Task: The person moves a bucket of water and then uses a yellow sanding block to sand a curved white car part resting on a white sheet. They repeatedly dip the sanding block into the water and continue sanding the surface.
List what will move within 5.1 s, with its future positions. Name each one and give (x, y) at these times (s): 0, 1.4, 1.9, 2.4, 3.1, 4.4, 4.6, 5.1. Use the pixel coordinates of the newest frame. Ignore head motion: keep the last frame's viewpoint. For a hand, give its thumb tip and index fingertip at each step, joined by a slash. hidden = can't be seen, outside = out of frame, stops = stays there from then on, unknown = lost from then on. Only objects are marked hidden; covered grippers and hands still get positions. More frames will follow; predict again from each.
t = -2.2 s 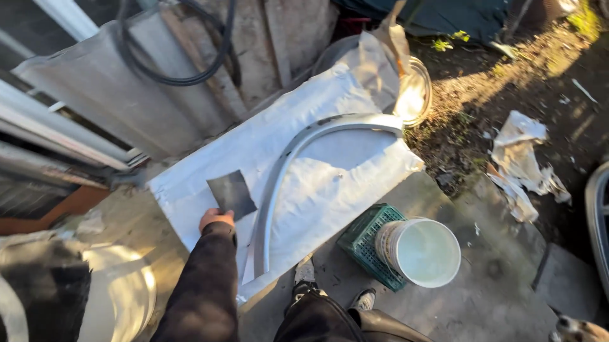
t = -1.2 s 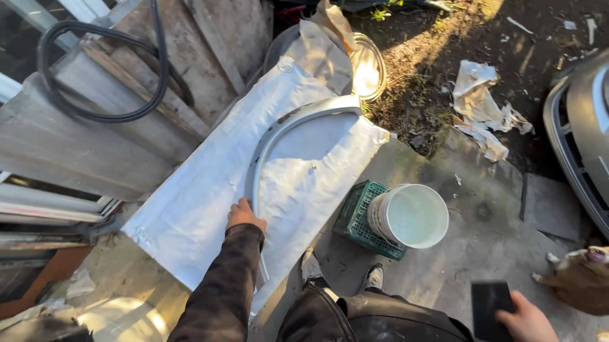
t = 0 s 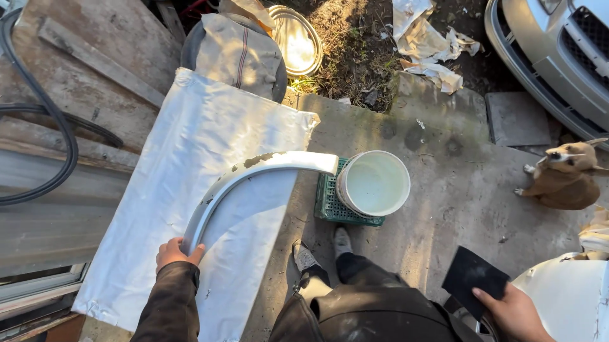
yellow and black sandpaper sheet: (475, 282) (387, 148) (372, 152) (335, 132) (337, 136) (341, 145) (323, 143) (334, 138)
curved white car fender trim: (226, 181) (230, 148) (231, 152) stops
left hand: (203, 249)/(184, 244) (281, 144)/(263, 128) (281, 145)/(266, 125) (282, 147)/(268, 125) stops
right hand: (478, 293)/(491, 294) (387, 149)/(389, 146) (375, 161)/(373, 161) (336, 147)/(328, 124) (313, 155)/(311, 129) (335, 159)/(327, 135) (315, 158)/(304, 132) (325, 152)/(321, 125)

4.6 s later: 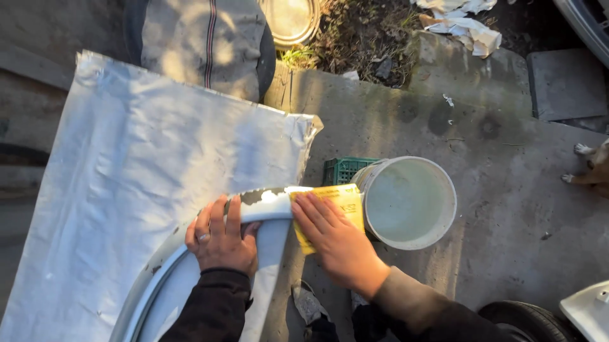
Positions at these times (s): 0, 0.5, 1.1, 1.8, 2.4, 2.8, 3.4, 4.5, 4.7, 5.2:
yellow and black sandpaper sheet: (328, 217) (346, 206) (348, 210) (350, 221) (346, 213) (352, 212) (343, 217) (310, 224) (346, 219) (331, 214)
curved white car fender trim: (181, 238) (183, 237) (183, 236) (182, 235) (176, 236) (177, 232) (179, 231) (174, 245) (171, 240) (168, 246)
right hand: (319, 240)/(296, 203) (334, 230)/(322, 186) (331, 233)/(319, 191) (343, 244)/(326, 202) (334, 236)/(316, 194) (323, 230)/(324, 187) (333, 245)/(316, 202) (303, 256)/(275, 220) (335, 248)/(321, 209) (300, 223)/(286, 203)

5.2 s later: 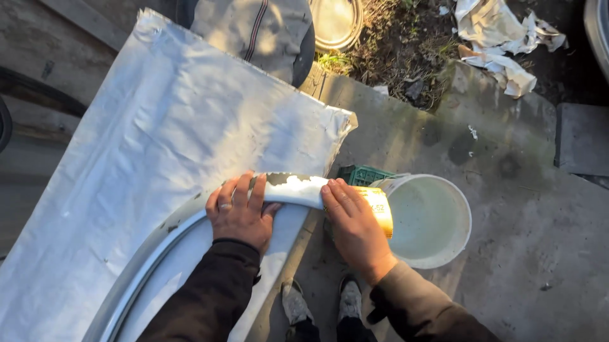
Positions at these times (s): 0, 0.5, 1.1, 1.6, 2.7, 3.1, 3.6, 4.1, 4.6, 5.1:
yellow and black sandpaper sheet: (366, 209) (378, 214) (343, 196) (372, 206) (343, 197) (343, 203) (378, 210) (360, 210) (388, 180) (389, 213)
curved white car fender trim: (202, 206) (204, 206) (201, 196) (202, 199) (199, 195) (197, 199) (201, 196) (203, 192) (209, 197) (212, 194)
left hand: (280, 204)/(266, 174) (277, 202)/(263, 172) (276, 199)/(264, 169) (277, 196)/(260, 168) (276, 198)/(263, 167) (273, 199)/(261, 168) (275, 195)/(264, 165) (270, 195)/(262, 167) (272, 197)/(263, 166) (267, 194)/(261, 164)
right hand: (332, 212)/(324, 189) (350, 220)/(346, 208) (320, 211)/(323, 200) (351, 215)/(349, 201) (322, 189)/(332, 165) (298, 211)/(328, 169) (350, 206)/(377, 173) (310, 223)/(353, 171) (376, 175)/(397, 162) (365, 224)/(397, 195)

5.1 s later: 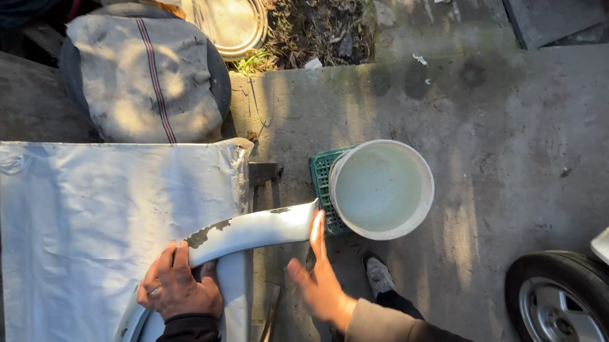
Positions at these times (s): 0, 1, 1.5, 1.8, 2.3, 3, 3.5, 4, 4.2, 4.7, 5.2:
yellow and black sandpaper sheet: (315, 237) (314, 203) (305, 224) (319, 246) (313, 215) (328, 204) (382, 188) (379, 168) (360, 180) (304, 215) (270, 222)
curved white car fender trim: (143, 294) (145, 294) (144, 293) (144, 293) (143, 292) (138, 292) (135, 292) (132, 294) stops
right hand: (289, 262)/(321, 214) (307, 218)/(317, 184) (291, 240)/(312, 198) (327, 207)/(328, 188) (302, 226)/(321, 190) (339, 218)/(315, 192) (367, 196)/(350, 184) (384, 169)/(380, 155) (371, 193)/(359, 170) (296, 240)/(276, 211) (267, 253)/(236, 220)

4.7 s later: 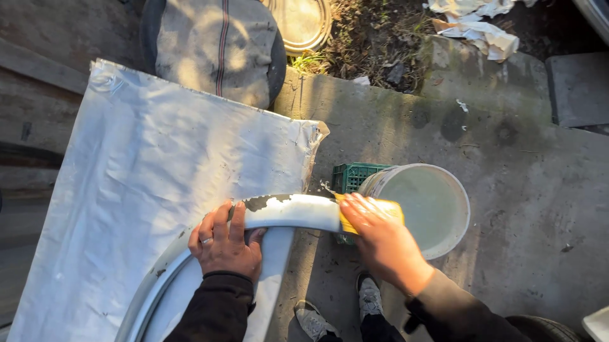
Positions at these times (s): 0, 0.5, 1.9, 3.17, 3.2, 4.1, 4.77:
yellow and black sandpaper sheet: (369, 214) (335, 212) (351, 219) (317, 219) (323, 221) (339, 216) (328, 214)
right hand: (353, 235)/(344, 202) (323, 240)/(306, 201) (337, 237)/(321, 208) (309, 251)/(300, 215) (302, 254)/(296, 218) (312, 228)/(309, 200) (308, 237)/(305, 207)

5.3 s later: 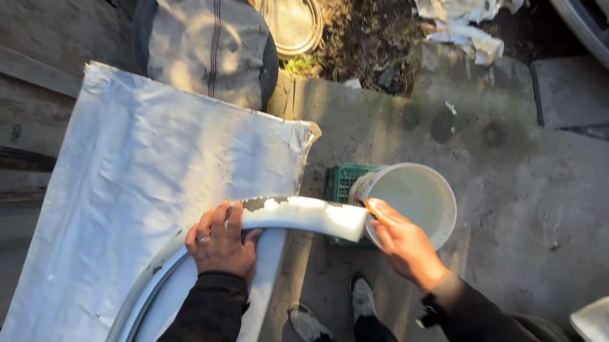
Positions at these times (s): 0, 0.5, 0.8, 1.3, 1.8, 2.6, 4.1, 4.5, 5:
yellow and black sandpaper sheet: (375, 210) (428, 202) (421, 209) (421, 204) (343, 232) (311, 222) (326, 242) (333, 251) (301, 269)
curved white car fender trim: (184, 240) (186, 234) (187, 234) (189, 235) (185, 239) (192, 232) (192, 232) (195, 238) (181, 208)
left hand: (258, 230)/(239, 203) (259, 229)/(240, 201) (260, 226)/(240, 200) (260, 230)/(245, 201) (263, 227)/(241, 200) (267, 237)/(252, 211) (270, 243)/(258, 212) (271, 243)/(256, 212) (268, 243)/(250, 213)
right hand: (377, 225)/(370, 204) (439, 210)/(439, 194) (404, 214)/(405, 208) (431, 213)/(430, 204) (353, 255)/(329, 225) (293, 248)/(288, 211) (312, 270)/(309, 227) (324, 272)/(320, 234) (307, 289)/(295, 257)

